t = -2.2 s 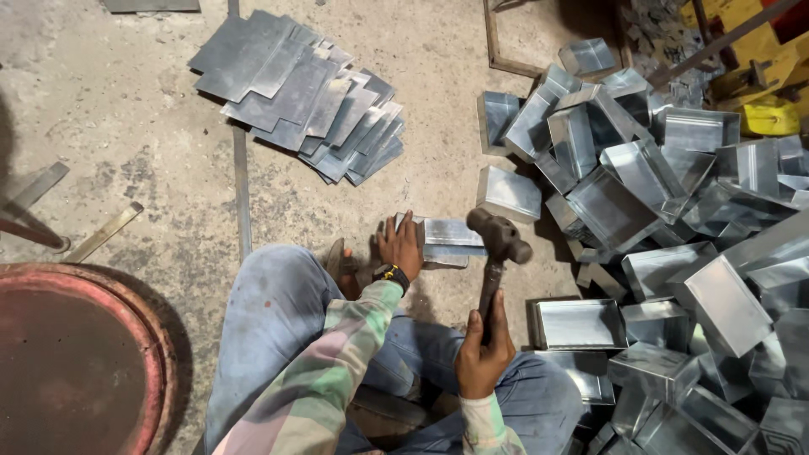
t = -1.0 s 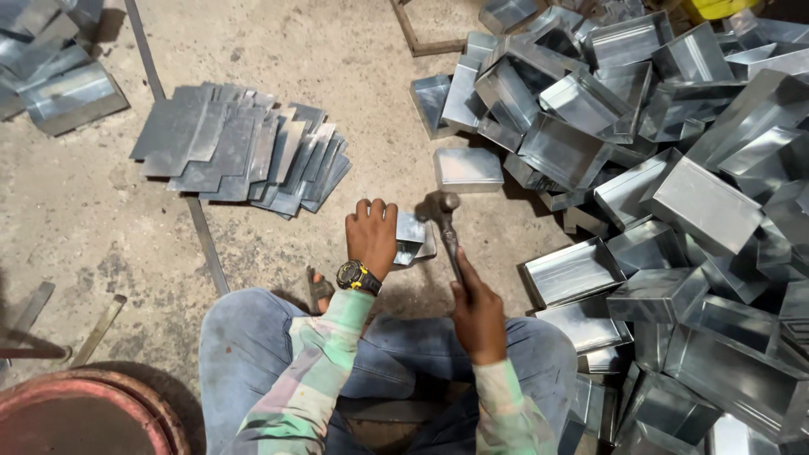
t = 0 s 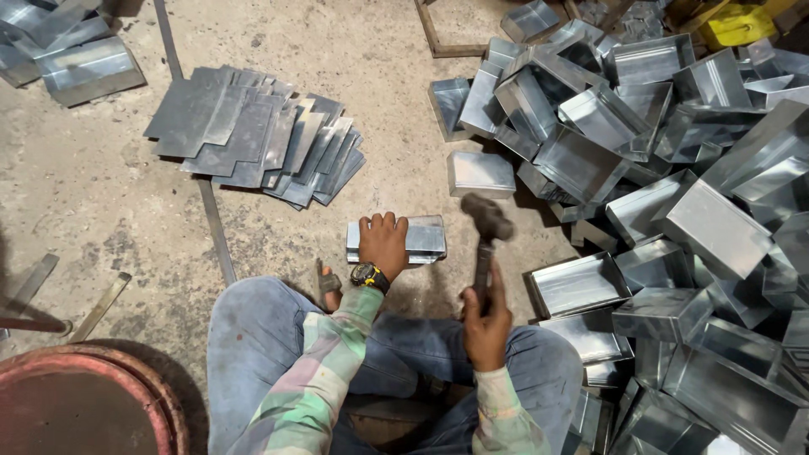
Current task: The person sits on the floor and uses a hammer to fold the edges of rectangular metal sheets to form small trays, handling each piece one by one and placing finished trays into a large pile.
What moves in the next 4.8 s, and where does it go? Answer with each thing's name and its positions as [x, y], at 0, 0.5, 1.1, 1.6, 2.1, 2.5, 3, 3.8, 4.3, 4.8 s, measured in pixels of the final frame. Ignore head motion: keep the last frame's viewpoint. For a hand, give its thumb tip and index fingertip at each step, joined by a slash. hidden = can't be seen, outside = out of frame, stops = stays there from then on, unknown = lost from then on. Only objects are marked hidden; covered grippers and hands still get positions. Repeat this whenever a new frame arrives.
ball-peen hammer: [484, 246] [473, 249] [480, 246] [623, 255] [536, 245] [484, 252] [505, 257] [486, 273] [466, 290] [446, 320]
small sheet-metal tray: [398, 236] [399, 238] [411, 221] [425, 229] [423, 231] [416, 232] [428, 231] outside outside hidden
left hand: [399, 245]/[401, 229] [401, 245]/[403, 227] [380, 220]/[379, 194] [429, 221]/[439, 206] [427, 219]/[436, 206] [427, 216]/[435, 206] [428, 230]/[436, 210] [147, 50]/[148, 74] [342, 198]/[339, 201] [394, 249]/[386, 240]
right hand: [468, 291]/[492, 262] [470, 286]/[464, 279] [482, 282]/[486, 271] [576, 293]/[583, 270] [538, 293]/[553, 272] [494, 283]/[510, 255] [503, 295]/[514, 279] [489, 298]/[496, 287] [478, 315]/[482, 302] [450, 322]/[449, 327]

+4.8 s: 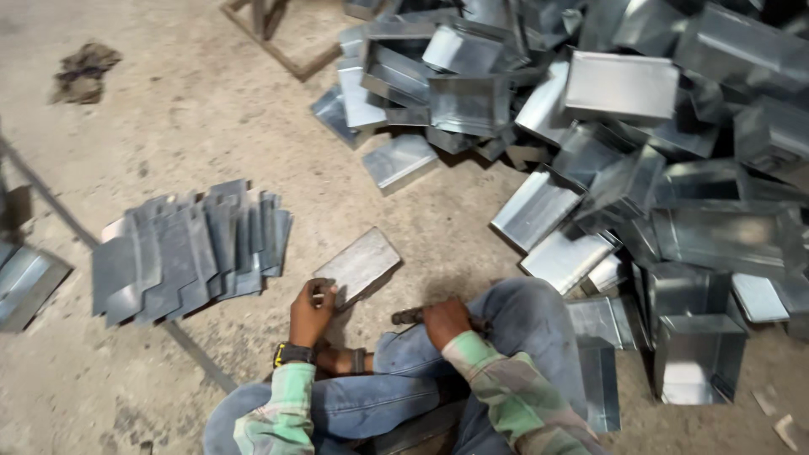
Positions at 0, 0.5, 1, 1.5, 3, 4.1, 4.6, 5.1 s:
ball-peen hammer: [426, 316] [424, 316] [422, 315] [420, 315] [414, 222] [412, 218] [409, 229] [395, 217]
shallow sheet-metal tray: [536, 210] [544, 211] [504, 221] [354, 237] [353, 240] [368, 249] [342, 236] [351, 246]
left hand: [336, 287]/[327, 282] [540, 247]/[528, 217] [502, 244]/[499, 242] [362, 274]/[357, 268] [354, 256]/[320, 227] [373, 262]/[351, 243] [352, 240]/[319, 211] [361, 254]/[327, 219]
right hand: [430, 316]/[433, 320] [421, 327]/[424, 330] [420, 332]/[424, 334] [430, 315]/[432, 317] [428, 266]/[434, 235] [421, 250]/[427, 237] [415, 269]/[417, 243] [412, 262]/[414, 236]

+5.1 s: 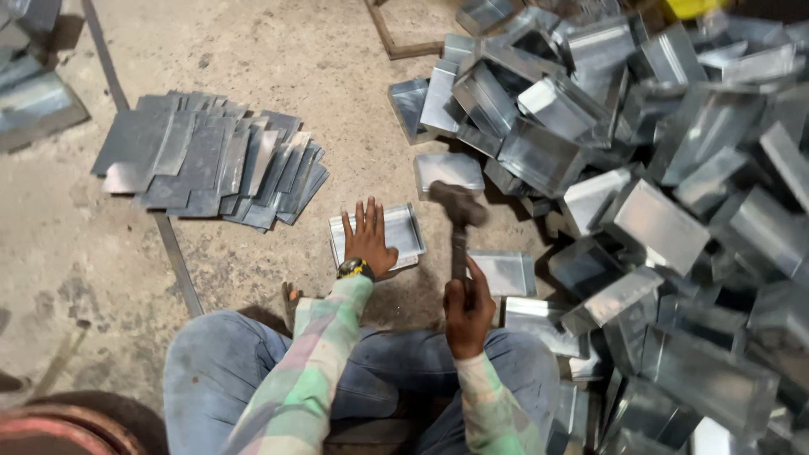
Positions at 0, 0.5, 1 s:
ball-peen hammer: [459, 235] [430, 247] [478, 230]
shallow sheet-metal tray: [377, 236] [379, 254] [377, 242]
left hand: [392, 249]/[377, 203] [385, 250]/[384, 224] [383, 250]/[386, 230]
right hand: [456, 283]/[467, 260] [436, 281]/[443, 265] [471, 274]/[475, 264]

